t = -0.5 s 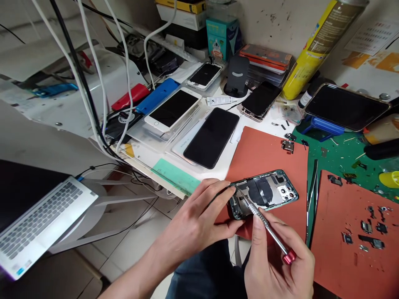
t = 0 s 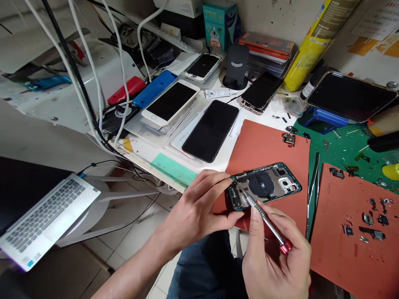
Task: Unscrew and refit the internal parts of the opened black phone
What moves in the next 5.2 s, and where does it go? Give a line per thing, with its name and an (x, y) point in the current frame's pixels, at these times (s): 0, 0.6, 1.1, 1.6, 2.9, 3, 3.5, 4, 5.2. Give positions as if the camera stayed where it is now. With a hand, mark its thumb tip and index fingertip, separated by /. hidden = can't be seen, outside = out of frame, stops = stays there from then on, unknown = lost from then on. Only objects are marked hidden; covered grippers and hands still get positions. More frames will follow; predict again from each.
silver precision tool with red cap: (264, 218) (260, 215) (258, 214) (253, 215) (248, 218) (248, 219) (249, 219) (250, 219) (267, 221)
right hand: (251, 213)/(268, 212) (247, 209)/(264, 210) (246, 210)/(261, 207) (242, 208)/(255, 206) (247, 211)/(250, 214) (246, 210)/(250, 214) (244, 212)/(249, 214) (244, 211)/(251, 213) (258, 209)/(269, 215)

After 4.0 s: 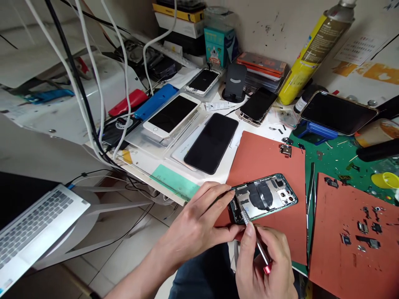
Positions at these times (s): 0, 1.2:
silver precision tool with red cap: (252, 232) (270, 233)
right hand: (247, 224)/(254, 226) (261, 221)/(271, 227)

